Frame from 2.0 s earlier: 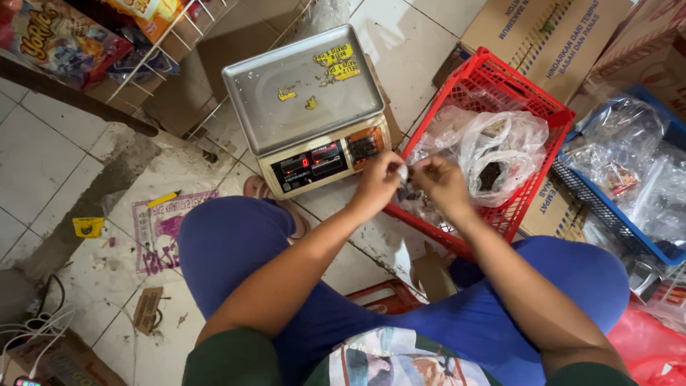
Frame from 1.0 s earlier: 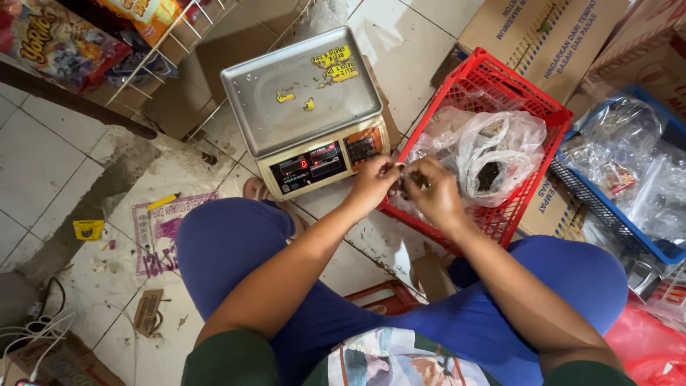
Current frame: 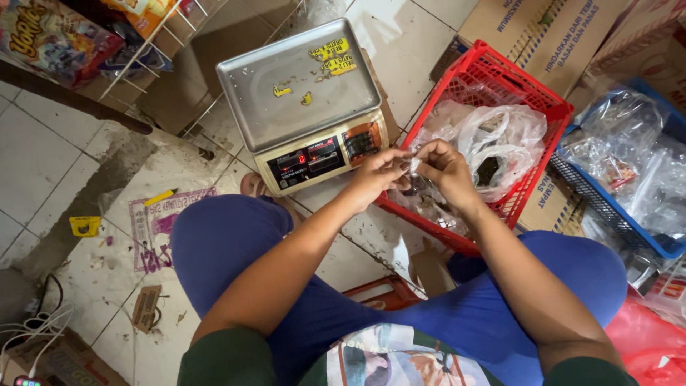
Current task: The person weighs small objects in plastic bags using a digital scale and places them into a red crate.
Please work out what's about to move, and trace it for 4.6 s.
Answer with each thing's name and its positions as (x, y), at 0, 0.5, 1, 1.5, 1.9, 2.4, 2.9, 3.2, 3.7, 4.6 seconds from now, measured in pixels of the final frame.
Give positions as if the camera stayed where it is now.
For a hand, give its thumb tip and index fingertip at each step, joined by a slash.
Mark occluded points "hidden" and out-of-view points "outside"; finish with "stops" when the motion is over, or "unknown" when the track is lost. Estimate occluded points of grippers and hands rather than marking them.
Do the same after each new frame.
small knotted plastic bag of dark pieces: (413, 175) (402, 172) (404, 177) (394, 181) (459, 168) (464, 180) hidden hidden hidden hidden
left hand: (405, 170)/(410, 160) (398, 159)/(395, 159) (404, 165)/(410, 162) (373, 135)/(382, 137) (385, 153)/(388, 150) (418, 171)/(423, 162) (449, 197)/(463, 181) (445, 199)/(458, 184) (451, 203)/(463, 191) (451, 201)/(463, 192)
right hand: (415, 166)/(418, 158) (399, 177)/(402, 166) (393, 184)/(389, 179) (390, 188)/(389, 184) (455, 169)/(456, 161) (460, 191)/(461, 175) (578, 184)/(562, 162) (593, 188)/(590, 177) (564, 215)/(563, 207) (557, 187)/(558, 185)

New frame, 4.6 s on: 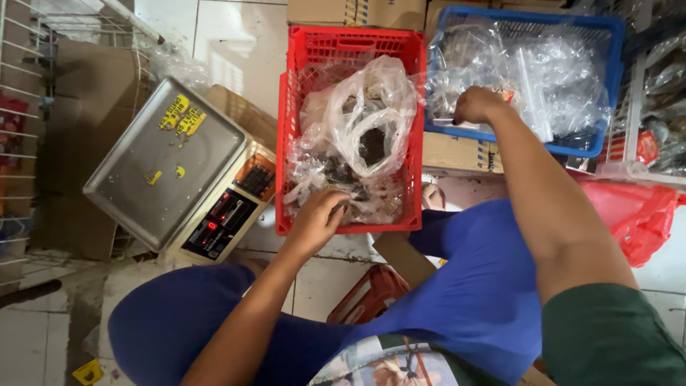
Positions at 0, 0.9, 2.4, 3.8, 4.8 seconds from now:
small clear open plastic bag: (448, 110) (325, 187) (301, 181) (306, 184) (304, 158)
left hand: (341, 209)/(346, 196) (323, 197)/(323, 191) (288, 189)/(283, 181) (284, 190)/(278, 188) (263, 180)/(263, 191)
right hand: (456, 120)/(458, 116) (335, 187)/(335, 179) (326, 181)/(324, 173) (337, 172)/(330, 164) (354, 137)/(353, 133)

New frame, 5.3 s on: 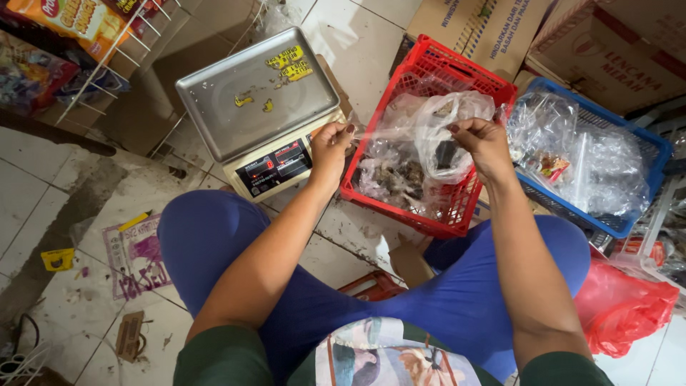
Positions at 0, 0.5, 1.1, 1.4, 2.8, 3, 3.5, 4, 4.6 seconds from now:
small clear open plastic bag: (399, 133) (413, 137) (392, 159) (384, 150) (392, 163) (390, 156) (387, 161) stops
left hand: (352, 129)/(353, 133) (361, 139)/(352, 118) (393, 167)/(393, 164) (382, 155)/(383, 150) (389, 172)/(387, 162) (387, 163)/(387, 156) (382, 163)/(380, 153) (388, 168)/(385, 158) (384, 166)/(382, 160)
right hand: (455, 132)/(455, 130) (446, 128)/(444, 141) (401, 156)/(404, 164) (399, 163)/(407, 167) (396, 162)/(389, 154) (393, 170)/(395, 165) (448, 148)/(445, 146) (429, 158)/(435, 150) (469, 136)/(468, 147)

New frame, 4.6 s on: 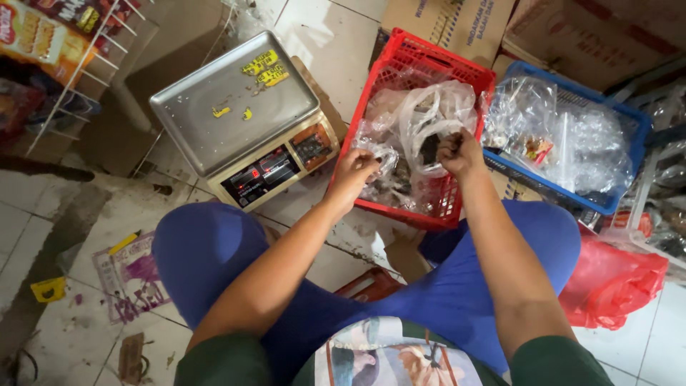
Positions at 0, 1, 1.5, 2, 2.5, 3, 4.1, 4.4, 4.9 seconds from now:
small clear open plastic bag: (381, 161) (391, 166) (390, 166) (393, 168) (391, 163) (393, 155) (280, 115) (280, 115) (284, 111)
handful of small dark pieces: (451, 145) (412, 147) (410, 150) (409, 154) hidden hidden hidden hidden hidden
left hand: (377, 164)/(374, 159) (388, 162)/(386, 156) (387, 163)/(385, 156) (390, 164)/(389, 158) (385, 162)/(382, 155) (388, 150)/(375, 136) (346, 193)/(331, 174) (350, 202)/(329, 172) (351, 200)/(331, 170)
right hand: (459, 125)/(459, 137) (430, 122)/(427, 143) (422, 127)/(422, 147) (427, 128)/(427, 149) (438, 142)/(440, 137) (402, 154)/(395, 141) (319, 134)/(310, 114) (323, 131)/(315, 114) (299, 135)/(311, 103)

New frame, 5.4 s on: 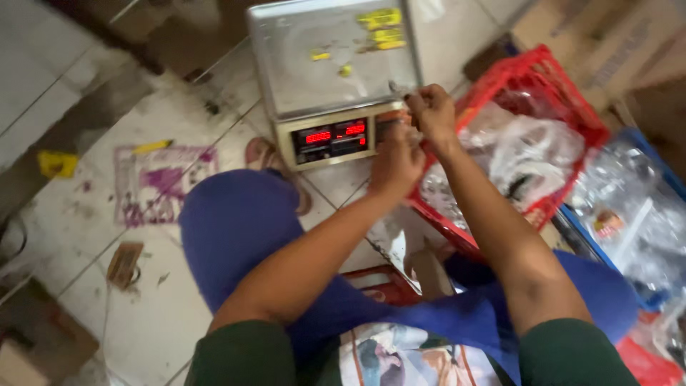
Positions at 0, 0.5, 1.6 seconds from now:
small clear open plastic bag: (405, 101) (482, 184) (501, 202)
left hand: (418, 149)/(408, 127) (469, 168)/(466, 163) (495, 189)/(489, 186)
right hand: (409, 99)/(414, 97) (499, 181)/(493, 179) (533, 175)/(529, 180)

